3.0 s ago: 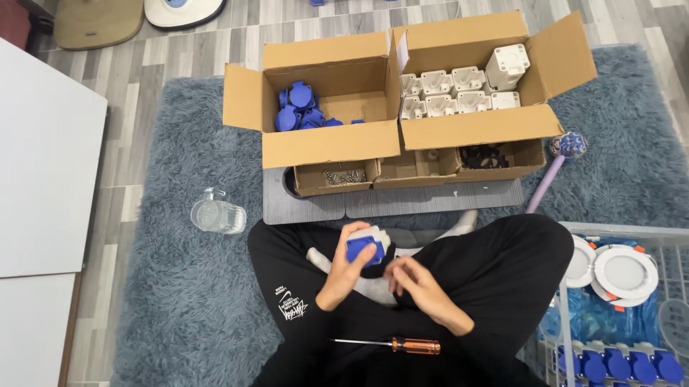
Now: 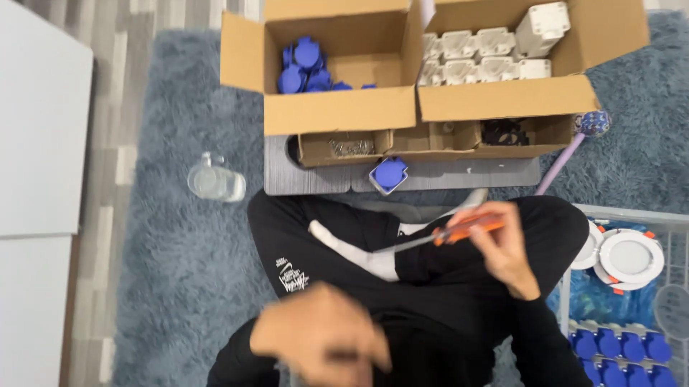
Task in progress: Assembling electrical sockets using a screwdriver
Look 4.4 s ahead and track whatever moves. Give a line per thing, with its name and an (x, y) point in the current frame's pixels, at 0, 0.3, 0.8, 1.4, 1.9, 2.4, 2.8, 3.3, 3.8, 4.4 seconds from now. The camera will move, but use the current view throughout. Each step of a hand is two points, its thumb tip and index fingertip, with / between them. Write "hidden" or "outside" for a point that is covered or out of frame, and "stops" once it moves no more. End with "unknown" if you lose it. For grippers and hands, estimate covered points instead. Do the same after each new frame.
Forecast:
orange-handled screwdriver: (439, 235) (461, 179) (385, 142) (417, 153) (443, 212) (444, 217) (446, 219) (457, 201) (456, 159) (428, 153)
small metal screw: hidden hidden hidden (332, 139) (341, 212) (346, 219) (354, 225) (381, 229) (404, 186) (396, 184)
left hand: (367, 361)/(371, 355) (319, 241)/(312, 225) (354, 230)/(339, 210) (350, 232)/(339, 212) (340, 220)/(340, 193) (349, 221)/(354, 211) (355, 224)/(362, 220) (386, 232)/(386, 224) (402, 198)/(388, 169) (396, 189)/(387, 171)
right hand: (473, 229)/(477, 211) (510, 190)/(535, 178) (389, 147)/(405, 136) (458, 156)/(472, 148) (502, 209)/(512, 198) (501, 215)/(510, 203) (498, 216)/(508, 196) (480, 195)/(514, 149) (475, 145)/(506, 104) (446, 152)/(444, 97)

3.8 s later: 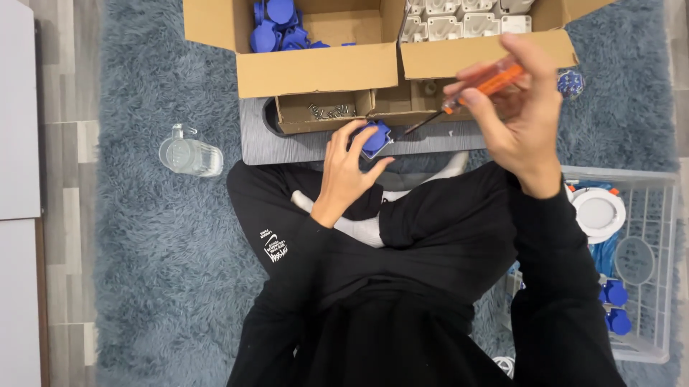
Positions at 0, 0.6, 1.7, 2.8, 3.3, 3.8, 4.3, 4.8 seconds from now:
orange-handled screwdriver: (452, 104) (424, 97) (404, 109) (412, 103) (410, 103) (411, 111) (406, 108) (406, 105)
right hand: (468, 91)/(505, 39) (440, 99)/(440, 33) (398, 112)/(390, 66) (397, 103)/(394, 50) (395, 106)/(394, 60) (425, 112)/(394, 54) (385, 109)/(384, 56) (397, 110)/(387, 65)

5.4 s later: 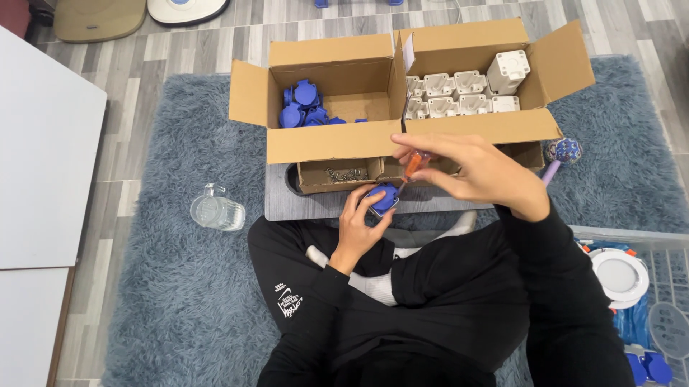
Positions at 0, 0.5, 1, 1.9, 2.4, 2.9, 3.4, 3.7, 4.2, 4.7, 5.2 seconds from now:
orange-handled screwdriver: (409, 172) (407, 173) (411, 173) (412, 174) (388, 164) (381, 167) (403, 164) (415, 166) (430, 163) (432, 168) (448, 170)
small metal screw: hidden hidden hidden hidden hidden hidden hidden (339, 173) (342, 171) (340, 177) (355, 192)
left hand: (392, 209)/(384, 193) (392, 209)/(384, 193) (393, 209)/(384, 193) (392, 209)/(384, 193) (392, 210)/(386, 193) (394, 212)/(385, 191) (345, 178)/(334, 159) (342, 175)/(341, 163) (335, 174)/(339, 170) (333, 181)/(335, 174) (354, 193)/(354, 188)
right hand: (416, 176)/(393, 138) (407, 178)/(387, 142) (396, 170)/(389, 141) (408, 182)/(410, 149) (394, 166)/(412, 147) (385, 168)/(401, 153) (423, 161)/(443, 146) (445, 160)/(467, 148) (467, 155)/(489, 146) (473, 160)/(495, 150) (486, 161)/(517, 133)

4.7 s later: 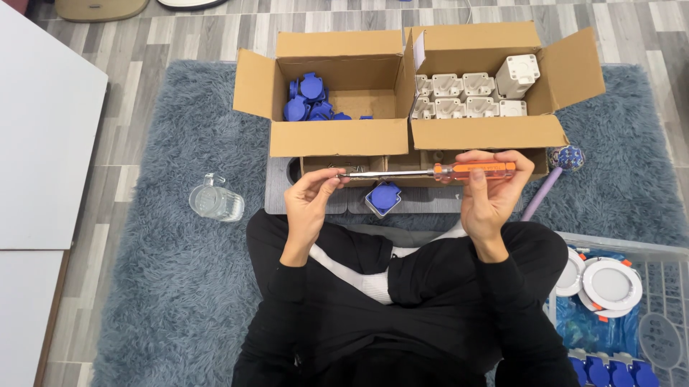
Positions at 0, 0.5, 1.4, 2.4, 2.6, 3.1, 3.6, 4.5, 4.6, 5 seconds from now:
orange-handled screwdriver: (437, 172) (453, 175) (461, 187) (454, 184) (445, 189) (431, 186) (432, 194) stops
small metal screw: (343, 175) (358, 191) (403, 214) (407, 206) (405, 212) (404, 215) hidden hidden hidden hidden
left hand: (336, 179)/(339, 171) (357, 192)/(358, 187) (387, 224)/(401, 200) (404, 216)/(395, 192) stops
right hand: (480, 166)/(503, 157) (493, 167)/(526, 142) (478, 185)/(518, 141) (467, 184)/(498, 146) (455, 187)/(480, 146) (424, 182)/(440, 146) (444, 194)/(432, 158) (437, 199)/(432, 160) (426, 195)/(427, 161) (433, 194)/(425, 153)

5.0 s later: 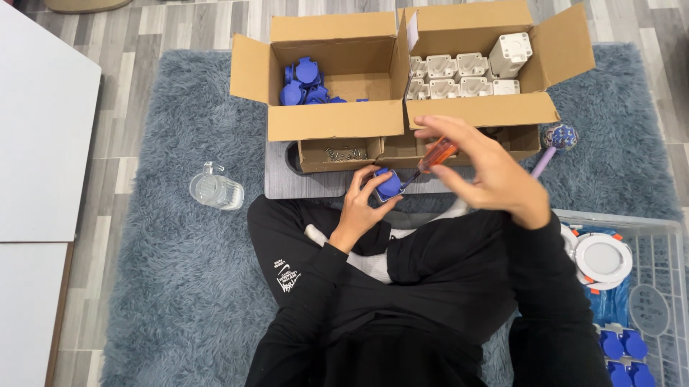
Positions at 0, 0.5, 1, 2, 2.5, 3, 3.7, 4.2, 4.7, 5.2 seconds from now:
blue and white electrical socket: (388, 185) (388, 185) (387, 185) (387, 186) (387, 187) (386, 187) (387, 187) (388, 185) (385, 181) (380, 174)
orange-handled screwdriver: (425, 164) (425, 162) (419, 163) (422, 163) (423, 162) (421, 166) (424, 167) (428, 167) (423, 139) (375, 138)
right hand: (430, 166)/(420, 123) (410, 156)/(419, 123) (421, 165)/(415, 132) (408, 152)/(413, 125) (417, 162)/(416, 127) (432, 168)/(413, 127) (434, 169)/(414, 128) (425, 158)/(444, 118) (449, 141)/(473, 112) (385, 147)/(399, 132)

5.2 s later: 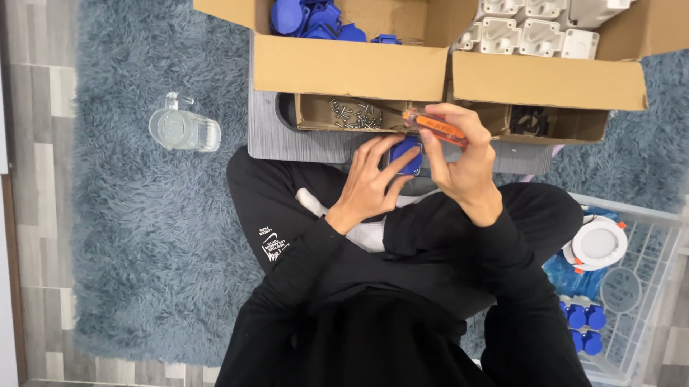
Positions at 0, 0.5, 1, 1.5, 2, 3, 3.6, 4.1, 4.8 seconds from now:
blue and white electrical socket: (405, 156) (417, 170) (417, 170) (417, 170) (417, 170) (417, 170) (417, 170) (415, 158) (415, 156)
orange-handled screwdriver: (411, 116) (448, 131) (481, 181) (467, 200) (463, 202) (445, 206) (392, 212) (350, 211) (358, 166)
small metal screw: hidden (362, 108) (364, 151) (361, 182) (359, 186) (358, 218) (369, 223) (381, 228) (410, 195)
left hand: (414, 173)/(420, 148) (405, 186)/(397, 155) (360, 167)/(357, 139) (359, 182)/(364, 170) (349, 183)/(354, 173) (389, 229)/(389, 198) (396, 221)/(414, 203) (355, 211)/(328, 185) (358, 162)/(307, 116)
right hand: (422, 128)/(449, 115) (472, 142)/(508, 131) (521, 193)/(556, 185) (504, 209)/(535, 200) (499, 212)/(530, 202) (466, 206)/(520, 173) (394, 210)/(419, 177) (393, 166)/(410, 149) (399, 166)/(410, 153)

